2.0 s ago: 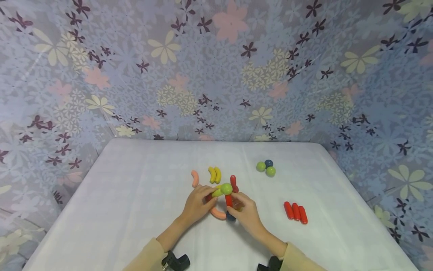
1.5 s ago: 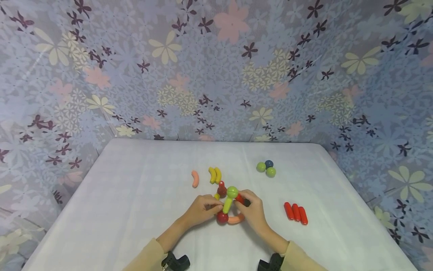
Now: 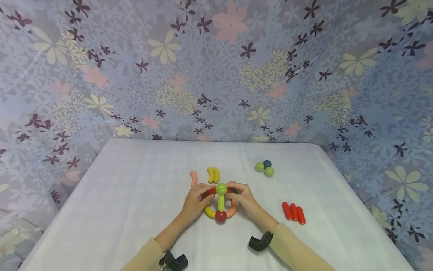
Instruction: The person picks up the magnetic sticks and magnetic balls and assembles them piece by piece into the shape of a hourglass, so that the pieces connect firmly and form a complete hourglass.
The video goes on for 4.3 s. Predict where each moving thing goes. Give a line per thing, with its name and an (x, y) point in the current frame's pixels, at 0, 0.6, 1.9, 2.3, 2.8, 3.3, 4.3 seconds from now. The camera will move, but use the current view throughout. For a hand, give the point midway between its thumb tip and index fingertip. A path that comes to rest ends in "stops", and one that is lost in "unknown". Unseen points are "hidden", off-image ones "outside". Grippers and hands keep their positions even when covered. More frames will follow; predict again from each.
red magnetic stick: (301, 215) (301, 215) (301, 215) (301, 215) (302, 216) (292, 196) (228, 175)
right hand: (228, 190) (253, 170) (302, 190) (306, 201) (306, 208) (298, 191) (235, 171)

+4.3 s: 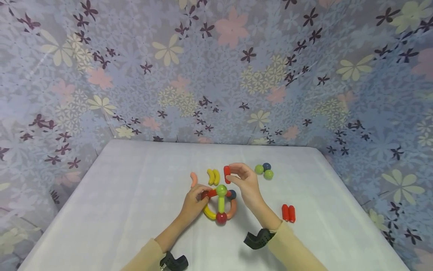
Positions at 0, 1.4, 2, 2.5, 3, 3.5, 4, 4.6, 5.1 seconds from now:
red magnetic stick: (227, 175) (218, 180) stops
red magnetic stick: (292, 214) hidden (292, 213) (294, 209) (260, 179) (231, 177) (228, 179) stops
right hand: (234, 171) (282, 191) (297, 206) (298, 202) (265, 174) (238, 173) (234, 176) (231, 175) (246, 163)

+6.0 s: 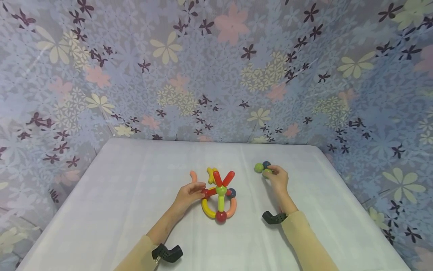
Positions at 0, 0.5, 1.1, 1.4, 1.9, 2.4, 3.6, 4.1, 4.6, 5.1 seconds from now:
green magnetic ball: (267, 172) (257, 164) (224, 162) (216, 165) (214, 167) (214, 167) (215, 167) (211, 168) stops
dark blue magnetic ball: (266, 165) (266, 165) (266, 165) (266, 165) (266, 165) hidden (267, 167) (253, 156) (237, 168) (236, 168)
left hand: (211, 188) (211, 188) (211, 188) (211, 188) (211, 187) (211, 182) (221, 166) (217, 167) stops
right hand: (271, 169) (261, 162) (229, 159) (222, 162) (225, 160) (259, 148) (272, 163) (258, 153) (240, 165) (237, 168)

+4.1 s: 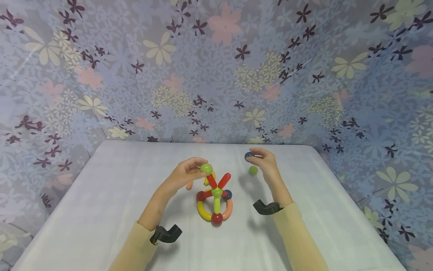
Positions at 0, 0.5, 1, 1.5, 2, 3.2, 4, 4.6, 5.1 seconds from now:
green magnetic ball: (206, 169) (205, 170) (204, 172) (200, 174) stops
dark blue magnetic ball: (249, 157) (232, 169) (231, 169) (223, 167) stops
yellow curved magnetic stick: (213, 175) (213, 175) (213, 175) (213, 175) (213, 175) hidden (219, 154) (209, 154) (209, 162)
left hand: (213, 168) (212, 169) (210, 170) (205, 174) (204, 174) (205, 172) (208, 173) stops
right hand: (254, 154) (235, 166) (232, 169) (225, 166) (231, 158) unknown

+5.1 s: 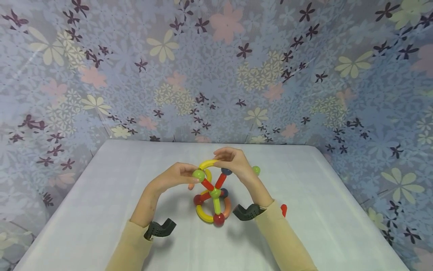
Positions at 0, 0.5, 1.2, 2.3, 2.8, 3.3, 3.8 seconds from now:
red magnetic stick: (221, 181) (221, 181) (221, 181) (223, 179) (223, 179) (222, 178) (217, 173)
red magnetic stick: (284, 210) (284, 210) (284, 210) (272, 198) (236, 186) (227, 186) (225, 178)
green magnetic ball: (198, 175) (198, 176) (199, 176) (202, 182) (203, 183) stops
dark blue magnetic ball: (227, 169) (227, 169) (227, 169) (227, 166) (227, 166) (224, 164) (216, 159)
right hand: (219, 159) (225, 155) (271, 169) (276, 192) (242, 182) (232, 185) (231, 176)

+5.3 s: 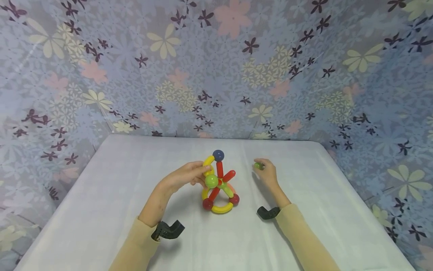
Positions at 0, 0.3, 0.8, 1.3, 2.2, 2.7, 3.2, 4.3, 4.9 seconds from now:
green magnetic ball: (258, 166) (256, 164) (241, 160) (236, 167) stops
yellow curved magnetic stick: (212, 172) (212, 172) (212, 172) (212, 172) (212, 172) (212, 172) hidden (235, 148) (230, 154)
right hand: (259, 164) (258, 162) (244, 158) (238, 165) (237, 159) (220, 167) unknown

